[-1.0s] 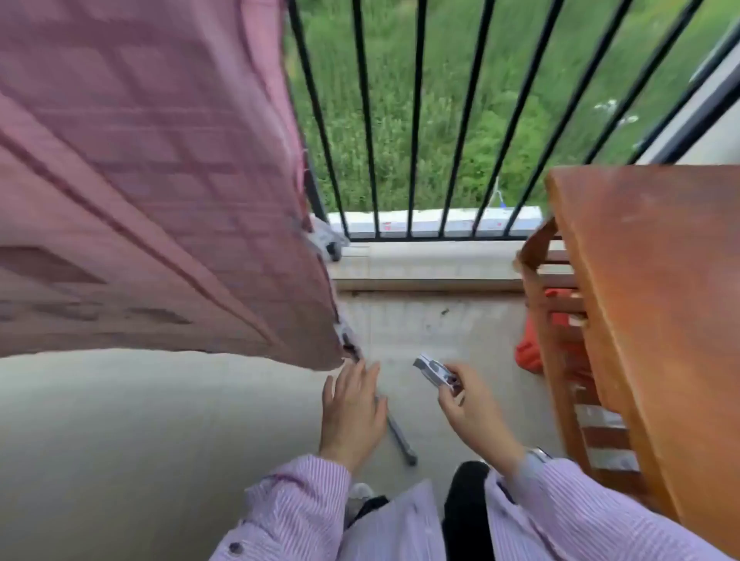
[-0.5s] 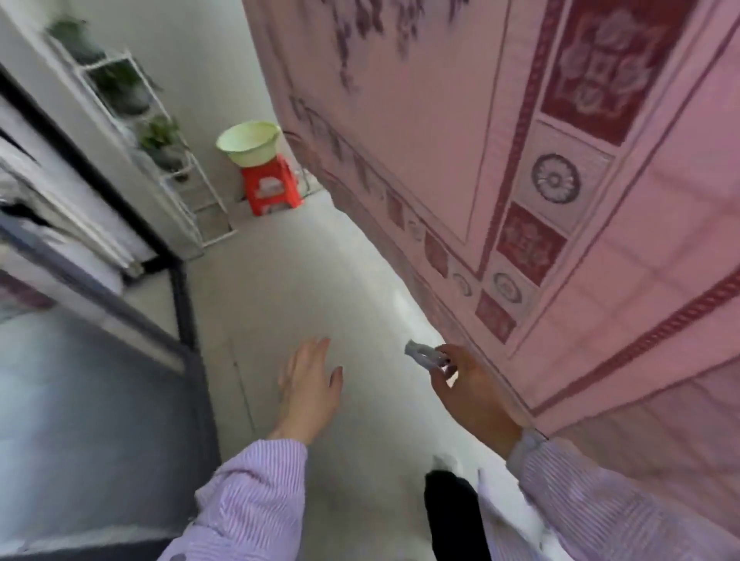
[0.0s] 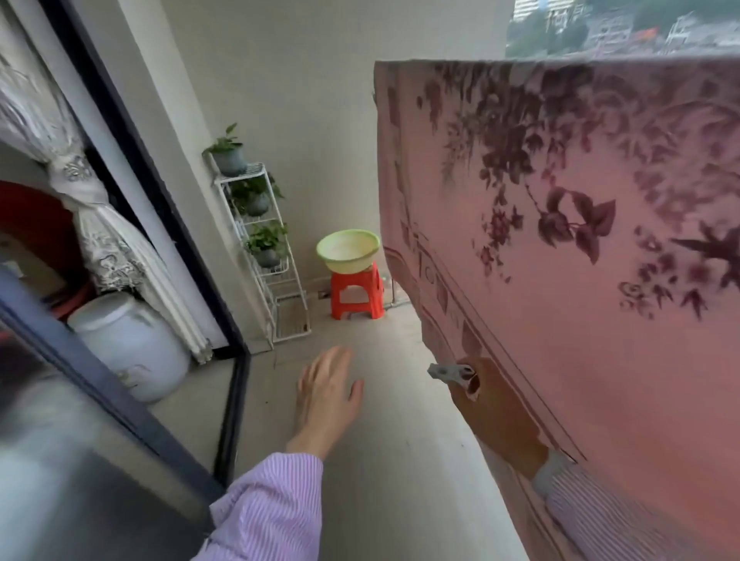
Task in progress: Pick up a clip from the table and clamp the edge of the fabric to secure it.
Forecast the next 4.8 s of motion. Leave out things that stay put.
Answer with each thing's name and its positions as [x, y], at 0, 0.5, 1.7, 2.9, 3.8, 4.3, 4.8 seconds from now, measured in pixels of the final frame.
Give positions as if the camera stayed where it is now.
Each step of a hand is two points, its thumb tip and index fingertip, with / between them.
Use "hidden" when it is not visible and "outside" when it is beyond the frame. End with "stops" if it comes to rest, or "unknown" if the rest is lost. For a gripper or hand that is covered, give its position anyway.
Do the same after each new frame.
gray plastic clothes clip: [452, 374] [344, 219] [371, 156] [374, 129] [379, 133] [377, 147] [373, 123]
left hand: [356, 381]/[347, 354] [301, 240]/[298, 228] [360, 155]/[364, 158] [381, 138]/[378, 141] stops
right hand: [441, 378]/[447, 371] [343, 223]/[341, 218] [369, 159]/[373, 154] [371, 132]/[375, 125] [379, 131]/[379, 133] [378, 143]/[381, 139] [369, 125]/[374, 123]

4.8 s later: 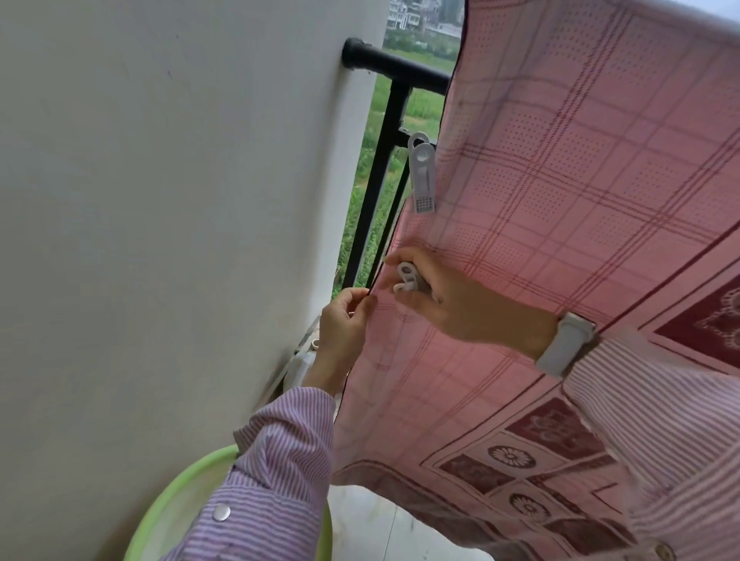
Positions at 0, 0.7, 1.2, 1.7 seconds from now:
gray plastic clothes clip: [410, 278] [366, 279] [369, 284] [367, 310]
left hand: [371, 294]/[376, 295] [369, 294]/[372, 299] [370, 315]/[374, 320] [362, 318]/[363, 319]
right hand: [388, 286]/[379, 261] [362, 255]/[359, 263] [367, 259]/[365, 271] [355, 287]/[369, 295]

